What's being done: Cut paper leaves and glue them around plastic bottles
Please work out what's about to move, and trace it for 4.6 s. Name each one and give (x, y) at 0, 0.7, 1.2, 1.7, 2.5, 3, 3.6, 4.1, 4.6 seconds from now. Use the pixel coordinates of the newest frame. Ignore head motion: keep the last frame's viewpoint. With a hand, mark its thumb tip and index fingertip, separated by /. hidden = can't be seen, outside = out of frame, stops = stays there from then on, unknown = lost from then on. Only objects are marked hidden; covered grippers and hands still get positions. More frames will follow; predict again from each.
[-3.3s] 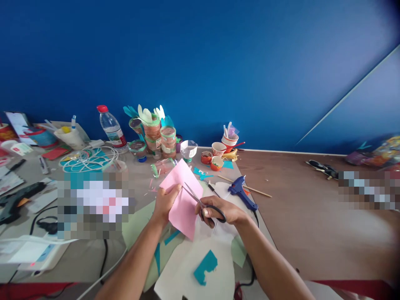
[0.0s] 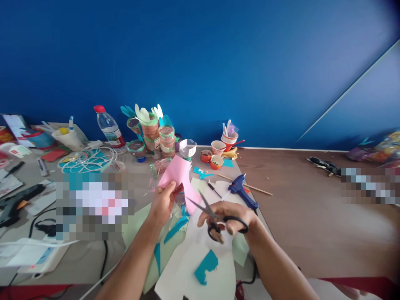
black-handled scissors: (212, 216) (202, 205) (202, 205) (200, 205) (194, 204) (217, 182) (215, 188) (211, 194) (205, 196)
pink paper sheet: (182, 178) (187, 183) (187, 183) (184, 180) (177, 176) (175, 175) (191, 177) (199, 179) (192, 188)
left hand: (177, 180)/(177, 179) (181, 180)/(183, 183) (180, 181)/(181, 182) (178, 180)/(179, 181) (175, 179)/(175, 179) (179, 181)/(181, 179) (200, 197)/(204, 189) (188, 198)/(198, 191) unknown
right hand: (235, 233)/(199, 229) (202, 220)/(196, 214) (199, 218)/(198, 213) (192, 216)/(195, 209) (189, 215)/(189, 212) (211, 184)/(208, 181) (204, 193)/(204, 180) (209, 195)/(206, 184) (208, 198)/(199, 185)

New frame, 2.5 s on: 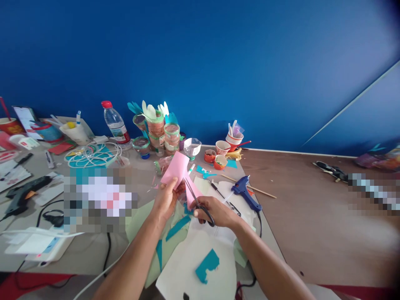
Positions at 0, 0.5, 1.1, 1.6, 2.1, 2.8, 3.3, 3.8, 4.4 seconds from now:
black-handled scissors: (198, 203) (222, 182) (220, 187) (215, 193) (208, 196) (206, 203) (204, 203) stops
pink paper sheet: (181, 174) (179, 173) (195, 176) (203, 178) (195, 187) (175, 175) (177, 174) (179, 176) (181, 176)
left hand: (179, 177)/(179, 177) (183, 179)/(185, 177) (204, 196)/(208, 189) (192, 196)/(201, 190) unknown
right hand: (192, 213)/(192, 211) (215, 184)/(212, 181) (208, 192)/(208, 179) (213, 194)/(210, 184) (212, 197)/(203, 184) (197, 213)/(195, 198) (194, 210)/(197, 196) (193, 210)/(196, 197) (191, 211)/(194, 198)

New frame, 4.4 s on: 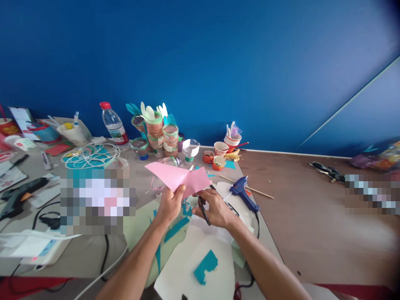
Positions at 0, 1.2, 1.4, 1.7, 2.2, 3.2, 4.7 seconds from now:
black-handled scissors: (201, 203) (200, 200) (199, 199) (199, 198) (200, 201) (231, 177) (215, 185)
pink paper sheet: (179, 178) (176, 177) (174, 176) (175, 177) (175, 177) (196, 188) (196, 185)
left hand: (186, 185)/(187, 182) (183, 184)/(183, 187) (182, 184)/(184, 187) (183, 184)/(184, 182) (180, 182)/(180, 189) (192, 191)/(193, 192) (201, 195)/(200, 191)
right hand: (190, 212)/(193, 199) (191, 208)/(194, 202) (190, 207)/(195, 203) (190, 207)/(194, 203) (195, 213)/(194, 207) (221, 185)/(221, 175) (204, 192)/(206, 183)

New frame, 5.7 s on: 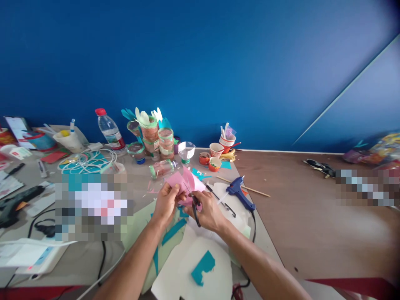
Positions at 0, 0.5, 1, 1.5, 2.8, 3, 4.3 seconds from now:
left hand: (182, 184)/(180, 188) (183, 185)/(180, 188) (182, 185)/(180, 188) (182, 185)/(179, 186) (187, 189)/(186, 189) (187, 188)/(186, 190) (166, 179)/(164, 179)
right hand: (186, 207)/(189, 199) (184, 205)/(192, 207) (183, 205)/(190, 203) (188, 202)/(192, 200) (186, 202)/(193, 201) (187, 202)/(193, 200) (184, 213)/(191, 212)

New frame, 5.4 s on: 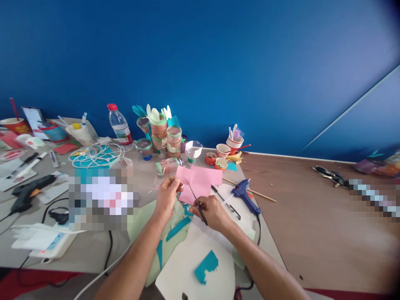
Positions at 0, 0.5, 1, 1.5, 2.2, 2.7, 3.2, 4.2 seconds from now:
left hand: (181, 178)/(179, 182) (179, 177)/(178, 183) (178, 177)/(177, 182) (179, 178)/(178, 183) (191, 185)/(185, 190) (187, 182)/(186, 188) (190, 186)/(188, 192) (192, 187)/(189, 193)

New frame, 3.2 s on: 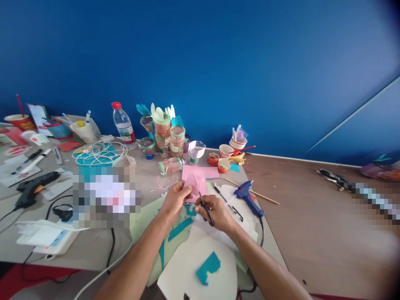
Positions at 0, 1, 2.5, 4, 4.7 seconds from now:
small pink paper cutout: (192, 185) (193, 187) (183, 180) (187, 183) (187, 184)
left hand: (194, 186)/(191, 192) (195, 188)/(192, 193) (179, 176)/(179, 182) (183, 179)/(183, 184) (183, 178)/(181, 186)
right hand: (192, 210)/(196, 210) (193, 207)/(197, 211) (188, 214)/(194, 217) stops

